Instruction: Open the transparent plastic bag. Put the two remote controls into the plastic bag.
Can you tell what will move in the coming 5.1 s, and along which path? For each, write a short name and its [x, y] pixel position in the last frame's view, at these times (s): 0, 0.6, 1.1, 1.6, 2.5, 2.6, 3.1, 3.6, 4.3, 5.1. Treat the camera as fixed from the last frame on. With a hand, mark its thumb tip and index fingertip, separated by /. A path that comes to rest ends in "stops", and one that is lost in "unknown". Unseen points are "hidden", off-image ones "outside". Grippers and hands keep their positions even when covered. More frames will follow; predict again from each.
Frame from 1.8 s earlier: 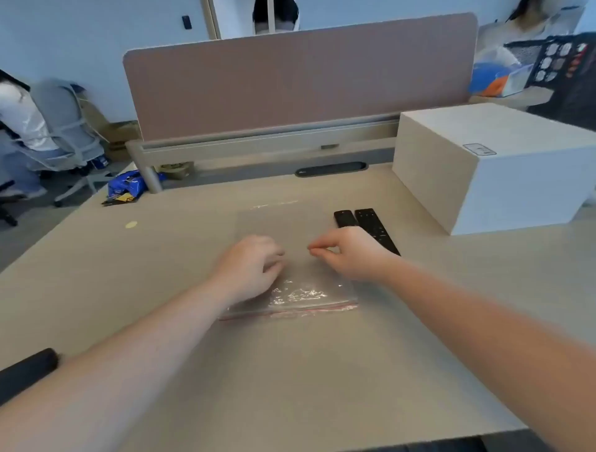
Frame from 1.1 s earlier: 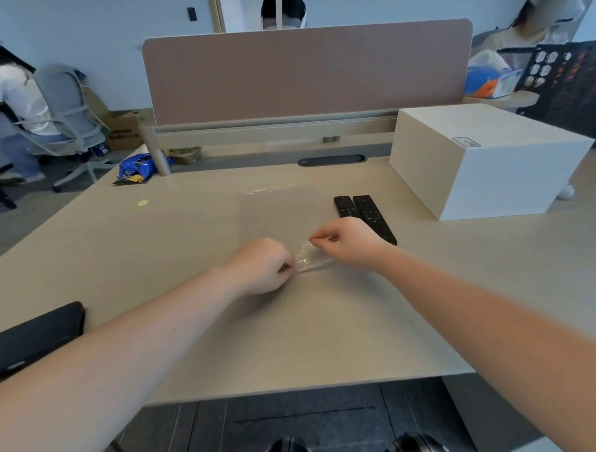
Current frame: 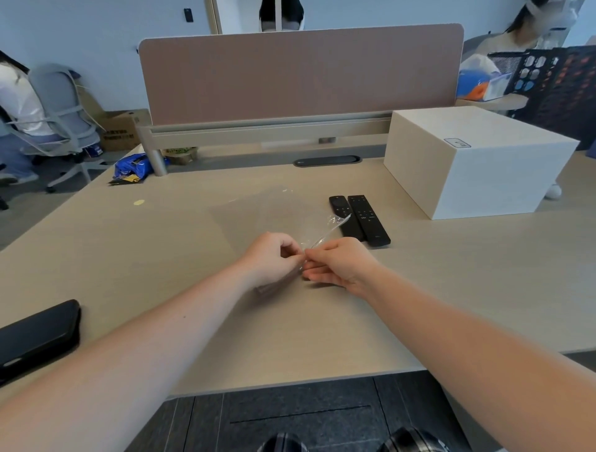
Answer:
transparent zip plastic bag: [277, 226] [279, 224] [288, 223] [289, 225] [292, 222] [293, 223] [290, 225] [274, 231] [295, 218] [292, 226]
shorter black remote control: [345, 216] [345, 216] [345, 216] [345, 216] [345, 216] [342, 214] [342, 185] [296, 222] [288, 224] [278, 221]
left hand: [303, 255]/[303, 258] [305, 248]/[304, 255] [309, 249]/[303, 257] [269, 221]/[275, 229] [278, 212]/[284, 216] [279, 211]/[284, 214] [283, 221]/[284, 222] [243, 214]/[249, 218] [289, 221]/[289, 220] [279, 224]/[285, 226]
right hand: [304, 252]/[304, 259] [306, 242]/[308, 252] [305, 244]/[309, 254] [319, 251]/[315, 259] [350, 227]/[359, 231] [343, 230]/[356, 229] [357, 195]/[358, 191] [323, 225]/[323, 210] [290, 242]/[301, 232] [314, 217]/[320, 228]

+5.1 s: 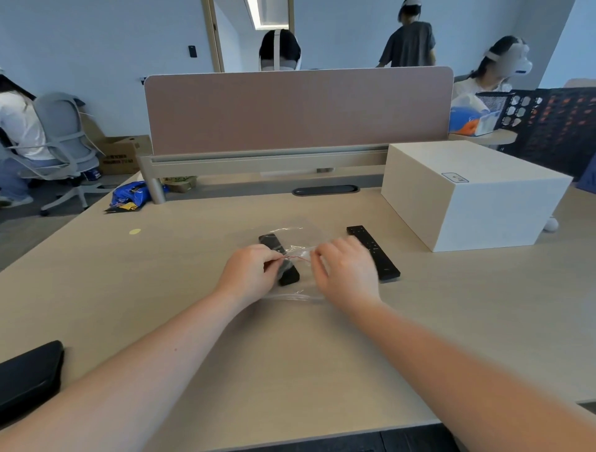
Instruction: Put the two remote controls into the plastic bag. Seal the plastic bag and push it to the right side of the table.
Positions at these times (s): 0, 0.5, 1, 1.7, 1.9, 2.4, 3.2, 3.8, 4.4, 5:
longer black remote control: [374, 252] [367, 245] [336, 254] [320, 267] [313, 265] [313, 266] [290, 247] stops
left hand: [280, 258]/[286, 260] [296, 255]/[286, 270] [278, 244]/[276, 260] [281, 241]/[275, 256] [286, 242]/[280, 256] [286, 245]/[283, 257] [287, 251]/[282, 261] [262, 269]/[264, 275] [248, 267]/[260, 261] [248, 278]/[251, 278]
right hand: [315, 252]/[321, 262] [377, 254]/[378, 251] [357, 257]/[351, 249] [332, 276]/[336, 273] [319, 274]/[326, 269] [323, 294]/[326, 273] [315, 266]/[305, 265] [338, 274]/[333, 268] [357, 254]/[357, 250] [358, 252]/[355, 262]

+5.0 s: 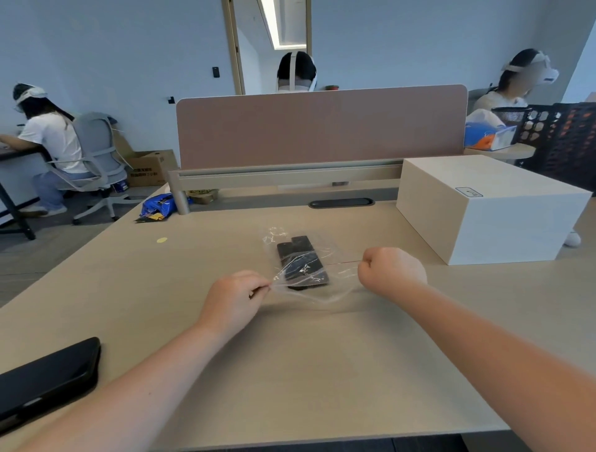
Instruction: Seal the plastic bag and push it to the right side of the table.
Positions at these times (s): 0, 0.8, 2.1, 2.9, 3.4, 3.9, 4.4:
left hand: [267, 285]/[270, 285] [274, 288]/[268, 294] [275, 291]/[268, 300] [271, 304]/[263, 314] [267, 290]/[244, 309] [266, 257]/[262, 271] [267, 248]/[267, 257]
right hand: [372, 263]/[370, 272] [299, 293]/[305, 298] [337, 286]/[330, 292] [393, 293]/[387, 292] [393, 259]/[378, 251] [340, 250]/[339, 246] [347, 232]/[359, 231]

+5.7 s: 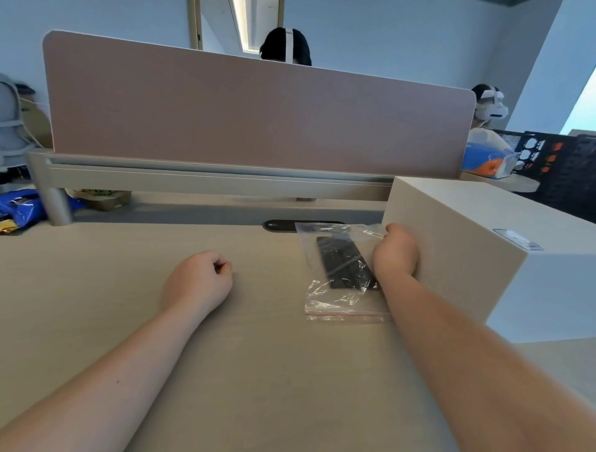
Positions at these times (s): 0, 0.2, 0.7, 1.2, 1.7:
transparent zip plastic bag: [345, 270] [344, 272] [348, 273] [357, 270] [352, 272]
left hand: [224, 259]/[224, 271] [225, 260]/[226, 270] [230, 267]/[230, 275] [237, 287]/[240, 286] [251, 303]/[251, 301]
right hand: [395, 242]/[391, 232] [395, 249]/[391, 242] [374, 291]/[369, 285] [387, 291]/[388, 301] [397, 297]/[397, 284]

